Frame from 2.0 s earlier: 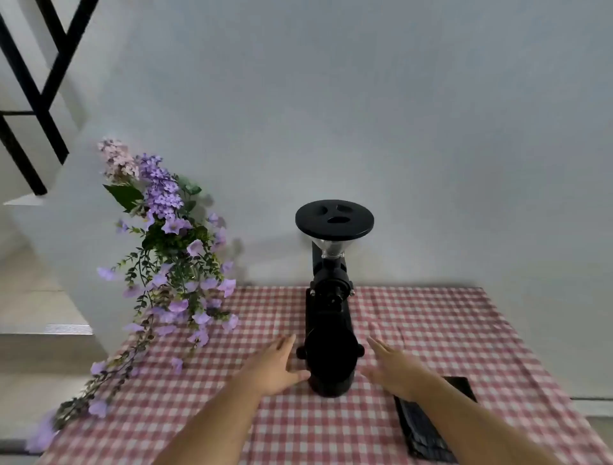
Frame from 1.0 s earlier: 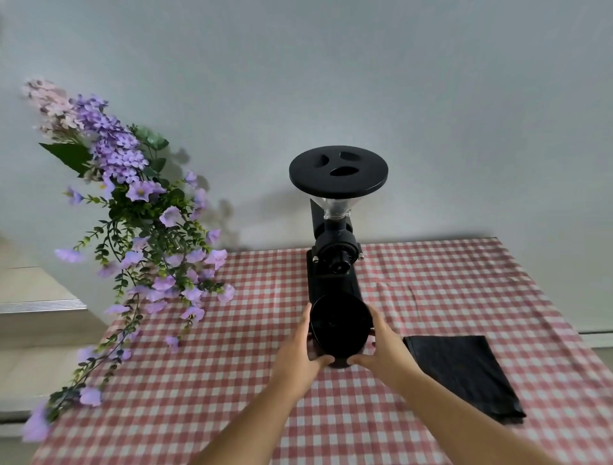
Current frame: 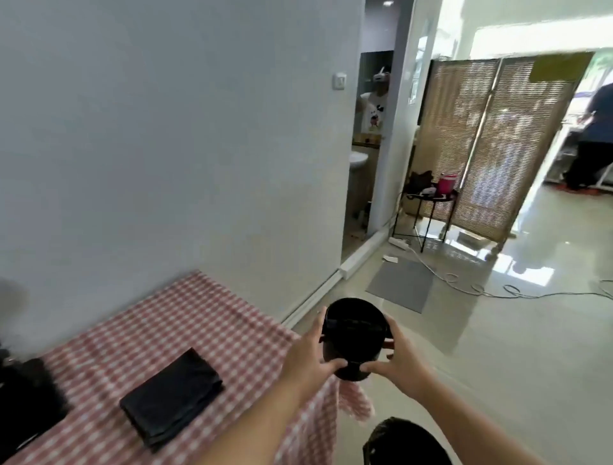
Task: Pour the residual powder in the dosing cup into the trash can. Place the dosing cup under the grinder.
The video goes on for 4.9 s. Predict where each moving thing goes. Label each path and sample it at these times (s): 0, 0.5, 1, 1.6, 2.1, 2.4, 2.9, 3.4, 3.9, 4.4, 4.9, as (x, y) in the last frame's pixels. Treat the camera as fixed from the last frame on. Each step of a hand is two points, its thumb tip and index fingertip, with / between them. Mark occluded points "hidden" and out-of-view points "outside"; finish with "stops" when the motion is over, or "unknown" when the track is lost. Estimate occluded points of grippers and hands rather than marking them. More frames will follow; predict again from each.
black dosing cup: (354, 337) (475, 402) (433, 461) outside (421, 460) (421, 462) (432, 433) (452, 365) (342, 322) (126, 389) outside
left hand: (348, 360)/(326, 303) (469, 423)/(444, 365) (432, 459)/(411, 427) (424, 446)/(404, 441) (424, 443)/(403, 436) (423, 444)/(401, 438) (441, 438)/(404, 407) (458, 398)/(425, 353) (360, 357)/(320, 321) (147, 419)/(78, 399) outside
right hand: (356, 372)/(372, 315) (483, 434)/(495, 394) (437, 464)/(453, 455) (428, 453)/outside (430, 452)/(441, 461) (429, 452)/(439, 462) (436, 440)/(459, 433) (462, 393)/(468, 357) (356, 354)/(355, 304) (147, 423)/(157, 356) outside/(51, 423)

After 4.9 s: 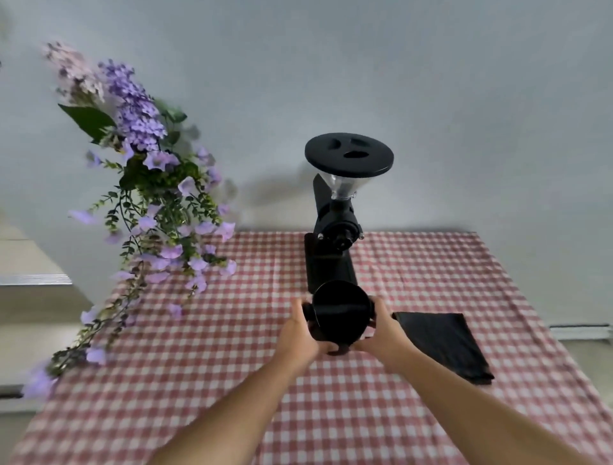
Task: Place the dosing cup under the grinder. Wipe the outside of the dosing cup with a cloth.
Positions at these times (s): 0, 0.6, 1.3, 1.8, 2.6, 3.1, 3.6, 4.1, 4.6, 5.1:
dark gray cloth: (444, 345) (444, 345) (430, 345) (433, 334) (388, 313) (368, 311) (349, 291) (346, 297) (354, 294) (342, 301)
left hand: (343, 344)/(311, 303) (314, 342)/(299, 295) (428, 379)/(425, 342) (435, 350)/(433, 343) (367, 292)/(367, 301) (340, 286)/(336, 294) (321, 294)/(312, 284) (324, 319)/(317, 281) stops
right hand: (343, 345)/(361, 299) (370, 340)/(371, 280) (468, 380)/(454, 349) (473, 354)/(464, 350) (410, 282)/(415, 293) (383, 300)/(379, 295) (344, 318)/(343, 303) (341, 334)/(328, 297) (373, 308)/(347, 289) (361, 330)/(332, 307)

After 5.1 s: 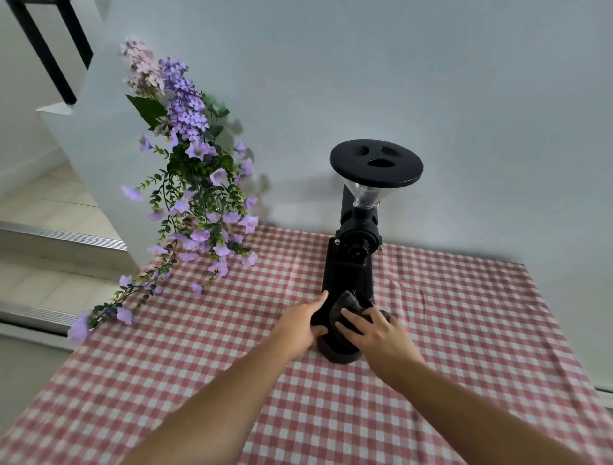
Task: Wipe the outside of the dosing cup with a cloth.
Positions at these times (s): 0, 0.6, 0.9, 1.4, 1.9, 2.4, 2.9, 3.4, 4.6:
dark gray cloth: (351, 312) (346, 306) (363, 312) (348, 289) (358, 353) (365, 300) (347, 312) (366, 316) (366, 287)
right hand: (362, 345)/(337, 315) (354, 337)/(328, 303) (375, 347)/(351, 316) (362, 316)/(337, 290) (364, 368)/(343, 347) (363, 333)/(353, 297) (355, 353)/(333, 320) (384, 361)/(358, 331) (376, 307)/(357, 287)

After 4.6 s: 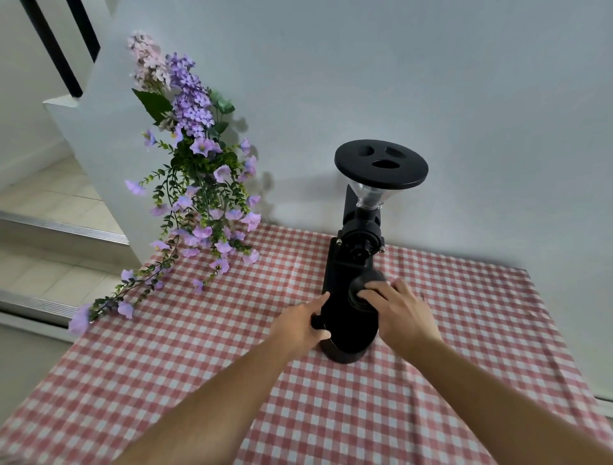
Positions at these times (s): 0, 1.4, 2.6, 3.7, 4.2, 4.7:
dark gray cloth: (367, 288) (346, 331) (357, 290) (342, 307) (338, 303) (336, 305)
left hand: (328, 327)/(327, 287) (321, 324)/(329, 288) (324, 324)/(327, 290) (323, 324)/(330, 300) (325, 324)/(327, 306) (326, 323)/(328, 305)
right hand: (376, 309)/(358, 287) (345, 350)/(339, 313) (363, 304)/(353, 279) (348, 324)/(343, 299) (348, 305)/(341, 298) (343, 297)/(340, 286)

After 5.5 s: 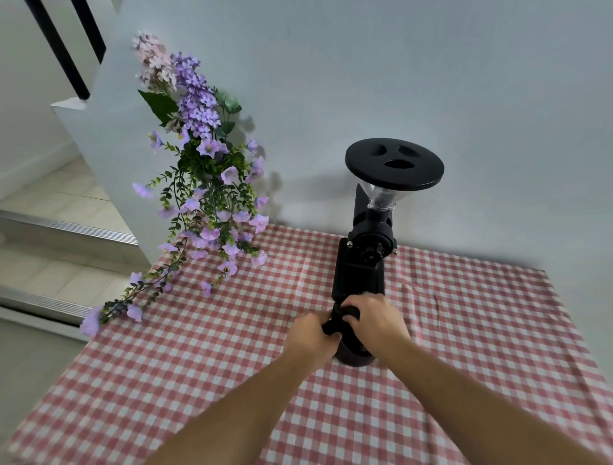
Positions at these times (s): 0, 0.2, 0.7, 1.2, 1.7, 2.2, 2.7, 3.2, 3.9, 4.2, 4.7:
dark gray cloth: (349, 314) (360, 308) (361, 304) (377, 344) (364, 329) (392, 296) (377, 350) (358, 336) (399, 308) (376, 351) (363, 335)
left hand: (336, 330)/(341, 323) (335, 329)/(340, 324) (335, 329)/(340, 329) (340, 326)/(340, 325) (333, 325)/(337, 298) (340, 327)/(341, 286) stops
right hand: (349, 309)/(343, 299) (367, 309)/(362, 294) (368, 301)/(359, 288) (376, 344)/(374, 325) (368, 360)/(348, 322) (395, 319)/(384, 285) (373, 383)/(364, 340) (366, 368)/(343, 318) (397, 337)/(381, 303) (375, 385)/(360, 338) (366, 359)/(347, 322)

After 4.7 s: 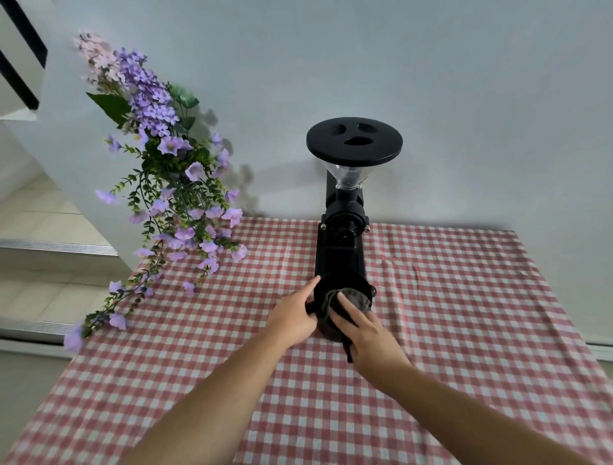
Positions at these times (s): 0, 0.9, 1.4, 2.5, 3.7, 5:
black dosing cup: (341, 304) (346, 303) (352, 308) (360, 311) (355, 318) (347, 326)
dark gray cloth: (345, 312) (388, 315) (387, 296) (392, 309) (385, 302) (382, 338)
left hand: (314, 311)/(318, 271) (349, 330)/(332, 262) (335, 330)/(350, 265) (382, 339)/(352, 265) (381, 332)/(338, 274) (359, 356)/(343, 282)
right hand: (350, 334)/(328, 302) (399, 311)/(404, 289) (396, 302)/(389, 283) (399, 318)/(389, 299) (393, 307)/(383, 287) (391, 328)/(381, 323)

